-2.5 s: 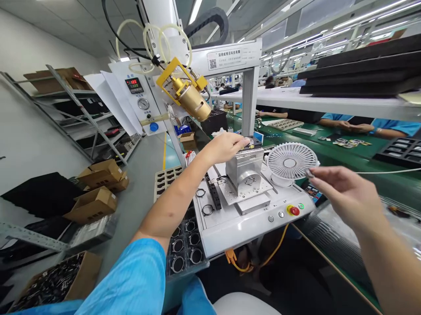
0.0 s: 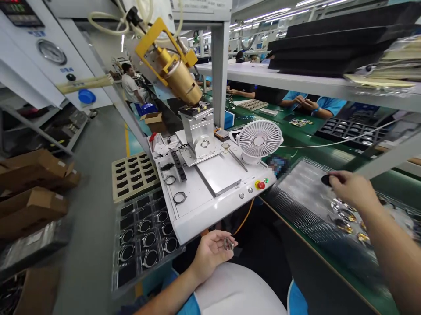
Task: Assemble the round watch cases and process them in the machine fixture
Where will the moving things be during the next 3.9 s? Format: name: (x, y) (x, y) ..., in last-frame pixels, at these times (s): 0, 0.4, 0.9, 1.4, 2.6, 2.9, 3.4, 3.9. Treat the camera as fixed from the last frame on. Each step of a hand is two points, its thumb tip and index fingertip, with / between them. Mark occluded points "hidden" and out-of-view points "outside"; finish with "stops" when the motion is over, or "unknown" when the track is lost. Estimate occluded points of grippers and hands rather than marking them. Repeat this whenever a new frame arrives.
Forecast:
round metal watch case: (228, 244) (245, 252) (232, 249) (225, 252) (229, 238) (227, 237) (228, 242) (228, 242)
round black and gold watch display: hidden (252, 233) (239, 225) (224, 223) (243, 233) (233, 241) (229, 243) (229, 242)
left hand: (234, 254)/(230, 236) (247, 271)/(250, 235) (232, 258)/(236, 229) (230, 272)/(223, 223) (233, 255)/(229, 226) (228, 253)/(225, 227) (228, 260)/(224, 230) (228, 258)/(223, 229)

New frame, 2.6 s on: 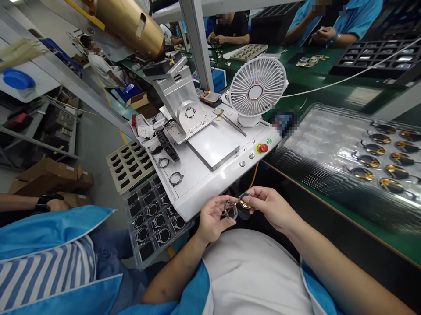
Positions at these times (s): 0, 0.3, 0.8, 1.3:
round black and gold watch display: (245, 203) (235, 213) (231, 214) (231, 213)
right hand: (240, 199)/(246, 203) (227, 214)/(240, 210) (229, 215)/(240, 206) (224, 214)/(238, 205)

